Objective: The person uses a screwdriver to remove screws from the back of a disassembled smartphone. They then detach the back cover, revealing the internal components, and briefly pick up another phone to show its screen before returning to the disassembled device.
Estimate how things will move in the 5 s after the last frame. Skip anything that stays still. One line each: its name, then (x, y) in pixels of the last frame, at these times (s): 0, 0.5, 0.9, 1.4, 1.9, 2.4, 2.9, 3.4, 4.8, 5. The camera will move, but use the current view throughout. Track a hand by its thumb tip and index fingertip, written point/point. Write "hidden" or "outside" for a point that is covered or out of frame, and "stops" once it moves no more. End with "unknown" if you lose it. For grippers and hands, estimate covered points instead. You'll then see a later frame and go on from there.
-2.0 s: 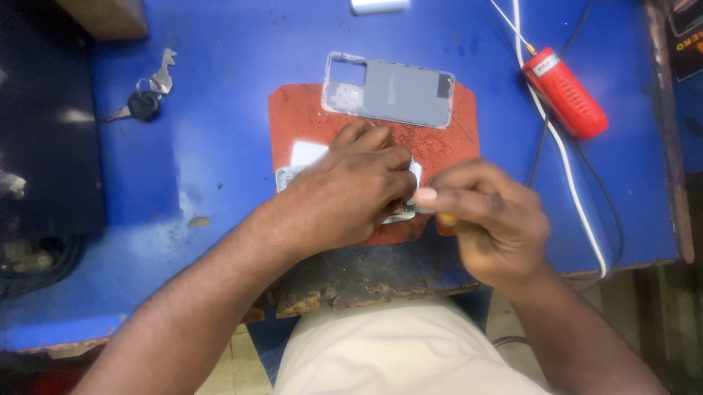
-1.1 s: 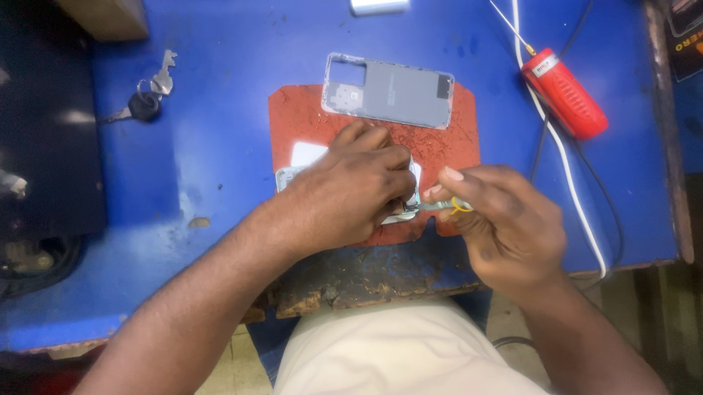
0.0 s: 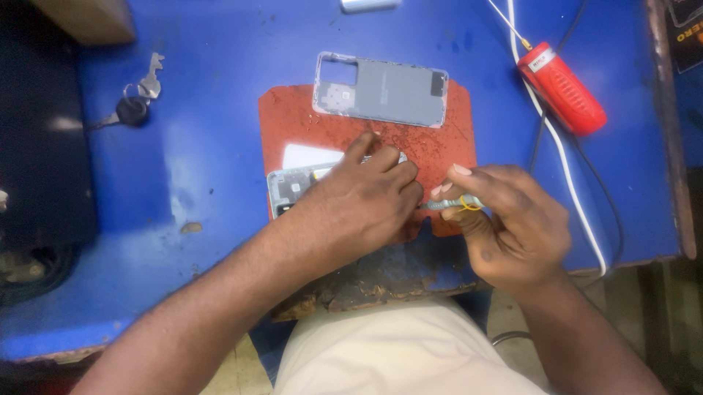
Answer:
small grey-green screwdriver with yellow band: (451, 203) (455, 202) (455, 200) (450, 202) (433, 205) (438, 204) (440, 220) (425, 210) (461, 194) (450, 195)
left hand: (416, 231)/(399, 201) (418, 228)/(401, 190) (412, 230)/(398, 195) (414, 226)/(399, 193) (412, 209)/(401, 195) (406, 228)/(392, 190) (297, 113)/(300, 110) (283, 99)/(296, 85) (382, 202)/(389, 189) (381, 199)/(389, 191)
right hand: (449, 197)/(456, 169) (450, 197)/(462, 164) (447, 199)/(462, 164) (447, 195)/(459, 166) (430, 209)/(424, 209) (442, 194)/(440, 177) (432, 216)/(421, 215) (434, 203)/(419, 190) (452, 189)/(470, 155) (450, 188)/(458, 159)

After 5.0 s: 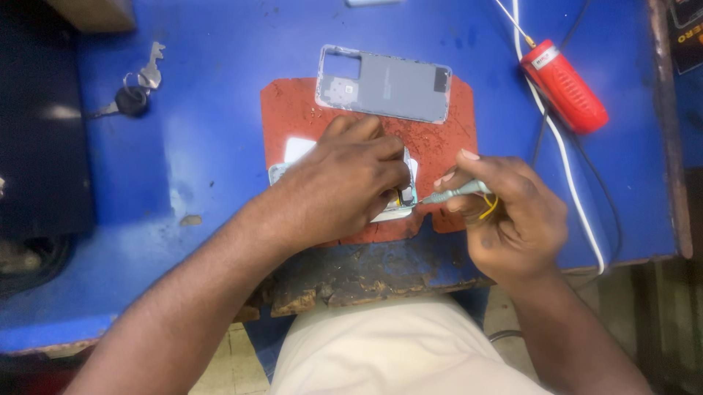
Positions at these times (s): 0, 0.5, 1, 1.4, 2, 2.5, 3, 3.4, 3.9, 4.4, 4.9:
small grey-green screwdriver with yellow band: (455, 192) (450, 198) (437, 202) (440, 198) (437, 204) (464, 197) (486, 186) (499, 187) (505, 195) (519, 203) (531, 201)
left hand: (386, 196)/(394, 187) (385, 196)/(392, 188) (390, 201)/(397, 188) (393, 199)/(397, 187) (393, 199)/(393, 189) (401, 211)/(401, 188) (322, 108)/(324, 109) (266, 56)/(269, 52) (305, 247)/(294, 144) (310, 251)/(312, 135) (315, 244)/(310, 161)
right hand: (455, 185)/(464, 156) (460, 194)/(462, 168) (434, 210)/(445, 184) (457, 203)/(446, 180) (454, 200)/(440, 180) (458, 196)/(475, 162) (479, 181)/(512, 150) (494, 186)/(531, 161) (497, 193)/(545, 172) (508, 202)/(562, 182) (517, 201)/(574, 180)

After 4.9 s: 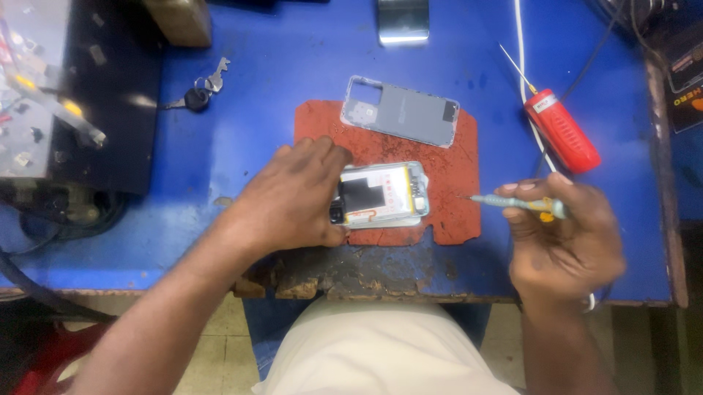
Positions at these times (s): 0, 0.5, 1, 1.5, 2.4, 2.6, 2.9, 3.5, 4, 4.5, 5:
small grey-green screwdriver with yellow band: (520, 203) (500, 191) (403, 156) (393, 151) (391, 156) (393, 149) (385, 161) (388, 158) (389, 162) (397, 150) (373, 154)
opened smartphone with exposed battery: (364, 195) (392, 192) (387, 191) (387, 191) (387, 191) (387, 191) (387, 189) (387, 186) (387, 186) (384, 184) (376, 187)
left hand: (333, 238)/(338, 167) (367, 233)/(357, 156) (336, 109)/(352, 101) (330, 126)/(342, 112) (339, 135)/(335, 130) (340, 139)/(337, 136) (342, 171)/(337, 168) (341, 161)/(339, 166) (339, 147)/(346, 141) (356, 171)/(364, 156) (342, 142)/(339, 133)
right hand: (509, 204)/(552, 183) (491, 191)/(533, 164) (401, 156)/(402, 122) (385, 159)/(386, 126) (396, 146)/(376, 126) (396, 149)/(384, 117) (397, 158)/(374, 138) (395, 152)/(376, 126) (395, 164)/(370, 135) (395, 157)/(392, 114) (363, 166)/(358, 122)

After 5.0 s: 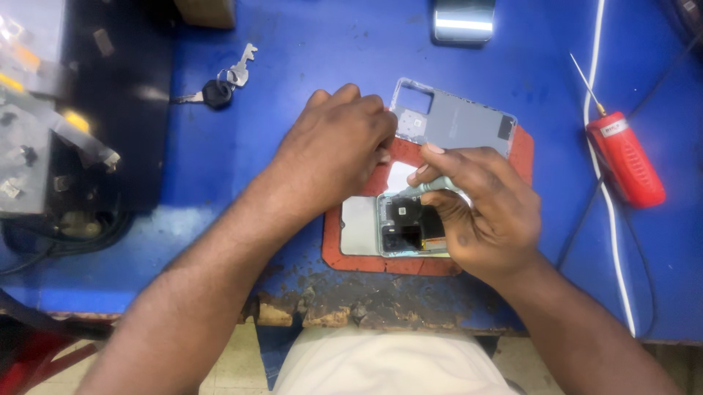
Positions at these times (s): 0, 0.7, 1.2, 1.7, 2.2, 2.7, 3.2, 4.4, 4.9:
small grey-green screwdriver with yellow band: (435, 185) (406, 202) (402, 194) (421, 195) (414, 190) (410, 193) (415, 197) (431, 190) (408, 198)
left hand: (385, 153)/(382, 143) (378, 195)/(376, 195) (384, 195)/(379, 193) (384, 203)/(386, 193) (383, 201)/(375, 198) (381, 198)/(375, 196) (386, 198)/(376, 197) (383, 188)/(383, 186) (382, 193)/(380, 189)
right hand: (417, 194)/(426, 149) (419, 194)/(397, 185) (418, 194)/(396, 180) (431, 194)/(401, 169) (425, 184)/(404, 159) (418, 192)/(401, 168) (417, 202)/(400, 178) (431, 191)/(425, 153) (430, 204)/(407, 189)

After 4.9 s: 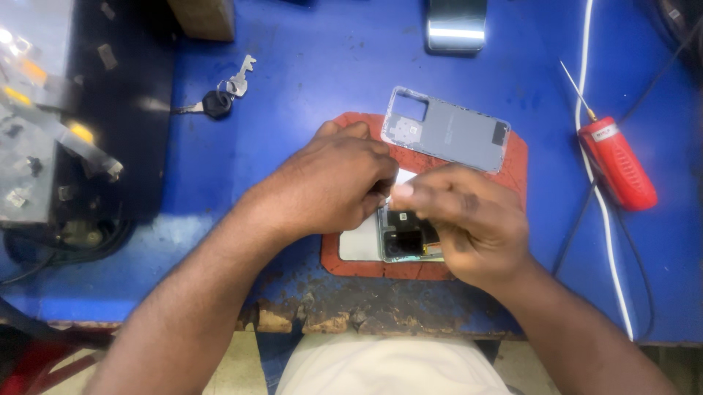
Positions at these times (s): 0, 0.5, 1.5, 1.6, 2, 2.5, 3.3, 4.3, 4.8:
small grey-green screwdriver with yellow band: (404, 204) (417, 203) (435, 193) (440, 190) (442, 193) (439, 193) (425, 198) (406, 201) (401, 206)
left hand: (379, 199)/(377, 195) (382, 199)/(382, 195) (378, 196)/(378, 194) (385, 199)/(385, 195) (393, 196)/(397, 185) (383, 199)/(385, 188) (374, 201)/(369, 199) (381, 194)/(369, 184) (379, 197)/(369, 177)
right hand: (426, 209)/(403, 195) (428, 199)/(407, 173) (442, 191)/(431, 156) (443, 185)/(438, 152) (440, 192)/(439, 154) (432, 194)/(436, 154) (417, 198)/(419, 167) (405, 201)/(395, 178) (415, 200)/(387, 189)

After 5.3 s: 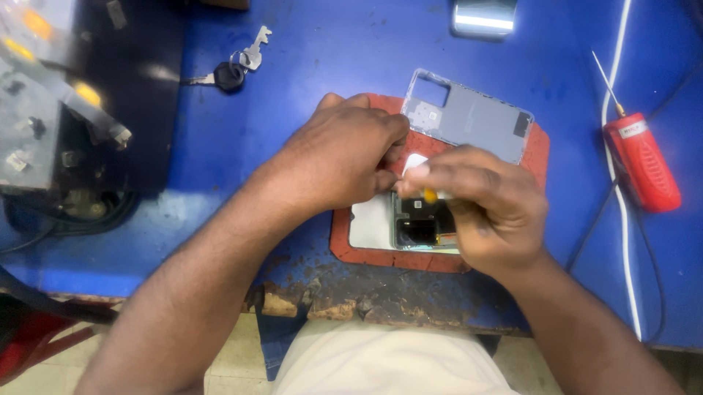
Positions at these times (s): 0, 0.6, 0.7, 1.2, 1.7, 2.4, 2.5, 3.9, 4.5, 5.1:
small grey-green screwdriver with yellow band: (429, 194) (427, 192) (440, 194) (480, 188) (458, 203) (440, 216) (445, 211) (433, 205) (469, 203) (509, 169)
opened smartphone with exposed battery: (444, 222) (446, 220) (446, 220) (455, 219) (454, 221) (454, 221) (454, 221) (450, 221) (454, 219) (466, 212)
left hand: (395, 188)/(386, 163) (399, 175)/(390, 158) (396, 167)/(391, 157) (407, 194)/(401, 192) (398, 157)/(384, 134) (403, 144)/(397, 129) (409, 173)/(410, 161) (410, 201)/(418, 180) (408, 214)/(417, 198) (406, 176)/(407, 165)
right hand: (440, 193)/(417, 179) (429, 189)/(420, 165) (444, 189)/(429, 164) (468, 182)/(489, 150) (444, 202)/(447, 173) (451, 214)/(429, 198) (456, 210)/(430, 203) (428, 226)/(429, 184) (466, 202)/(479, 170) (494, 162)/(520, 120)

